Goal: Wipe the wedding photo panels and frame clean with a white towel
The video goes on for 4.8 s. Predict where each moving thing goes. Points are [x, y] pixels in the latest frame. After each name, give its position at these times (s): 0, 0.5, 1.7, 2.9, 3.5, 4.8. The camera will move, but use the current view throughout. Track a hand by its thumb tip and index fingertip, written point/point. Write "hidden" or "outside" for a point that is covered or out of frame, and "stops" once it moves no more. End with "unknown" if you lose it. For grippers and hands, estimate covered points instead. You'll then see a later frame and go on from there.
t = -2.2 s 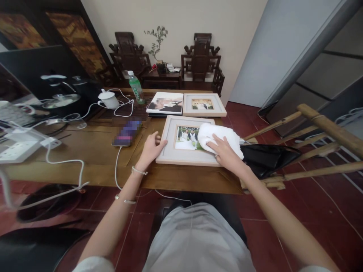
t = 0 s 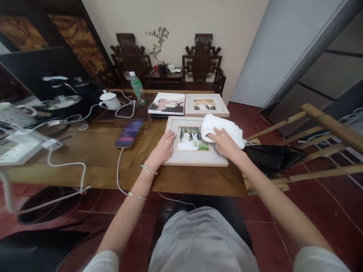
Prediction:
white folded towel: [222, 131] [222, 137] [213, 120] [213, 143] [216, 119] [208, 141]
right hand: [220, 141]/[206, 136] [221, 147]/[206, 140] [206, 130]/[196, 124] [208, 156]/[195, 154] [206, 124]/[199, 118] [201, 155]/[190, 153]

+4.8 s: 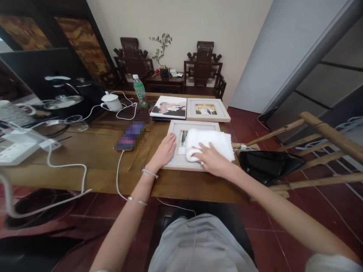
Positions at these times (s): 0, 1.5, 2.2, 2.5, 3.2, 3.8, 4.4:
white folded towel: [209, 146] [198, 151] [226, 144] [222, 132] [217, 137] [215, 150] [216, 124]
right hand: [203, 160]/[191, 157] [190, 165]/[180, 163] [217, 155]/[208, 150] [213, 142]/[205, 138] [210, 145]/[199, 139] [212, 165]/[197, 160] [211, 134]/[199, 126]

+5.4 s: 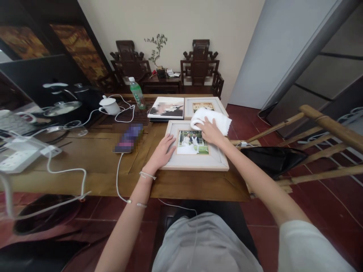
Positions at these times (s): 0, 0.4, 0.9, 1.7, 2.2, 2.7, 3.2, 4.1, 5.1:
white folded towel: [211, 122] [210, 149] [211, 125] [195, 144] [190, 138] [190, 132] [209, 120] [213, 133] [214, 133]
left hand: [175, 146]/[176, 139] [175, 146]/[177, 138] [175, 145]/[176, 139] [172, 139]/[173, 133] [171, 139]/[171, 129] [173, 140]/[172, 131] [169, 146]/[175, 136] [168, 146]/[175, 138] [169, 146]/[176, 139]
right hand: [205, 131]/[194, 124] [206, 165]/[191, 162] [206, 135]/[195, 127] [191, 158]/[177, 155] [183, 154]/[172, 153] [181, 145]/[174, 143] [205, 128]/[195, 128] [210, 145]/[196, 140] [209, 144]/[196, 135]

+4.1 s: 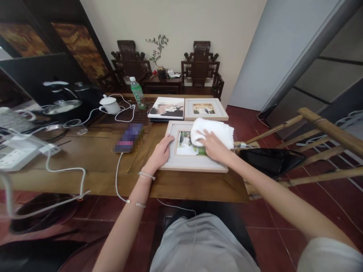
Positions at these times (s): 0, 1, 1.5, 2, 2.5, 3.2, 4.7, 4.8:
white folded towel: [213, 134] [213, 134] [213, 145] [212, 133] [210, 145] [214, 123] [206, 160] [204, 156]
right hand: [210, 146]/[196, 141] [208, 145]/[196, 136] [210, 161]/[195, 156] [208, 144]/[195, 135] [206, 162]/[192, 157] [206, 132]/[198, 123] [203, 177]/[186, 173] [201, 171]/[185, 167]

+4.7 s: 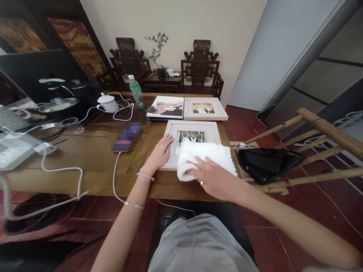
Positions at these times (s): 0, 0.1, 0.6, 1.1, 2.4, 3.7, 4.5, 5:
white folded towel: [206, 160] [204, 156] [209, 124] [199, 158] [202, 133] [190, 134] [190, 122] [221, 123]
left hand: [169, 146]/[176, 140] [169, 146]/[175, 140] [169, 146]/[176, 140] [170, 146]/[175, 140] [169, 146]/[175, 139] [170, 140]/[170, 131] [171, 146]/[176, 140] [169, 147]/[176, 140]
right hand: [202, 178]/[185, 174] [200, 171]/[184, 167] [201, 136]/[193, 130] [195, 173]/[180, 171] [201, 145]/[186, 139] [181, 148]/[172, 144] [186, 133]/[176, 130] [215, 135]/[204, 132]

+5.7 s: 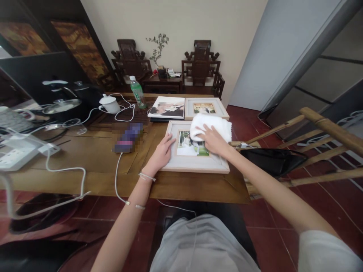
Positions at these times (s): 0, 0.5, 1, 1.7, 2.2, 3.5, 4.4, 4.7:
white folded towel: [211, 128] [214, 153] [212, 124] [203, 149] [207, 128] [196, 155] [200, 155] [200, 139]
right hand: [209, 141]/[194, 135] [211, 169]/[192, 166] [208, 136]/[195, 129] [204, 162]/[184, 160] [204, 143]/[191, 137] [194, 170]/[175, 168] [200, 168]/[180, 169] [199, 152]/[184, 148]

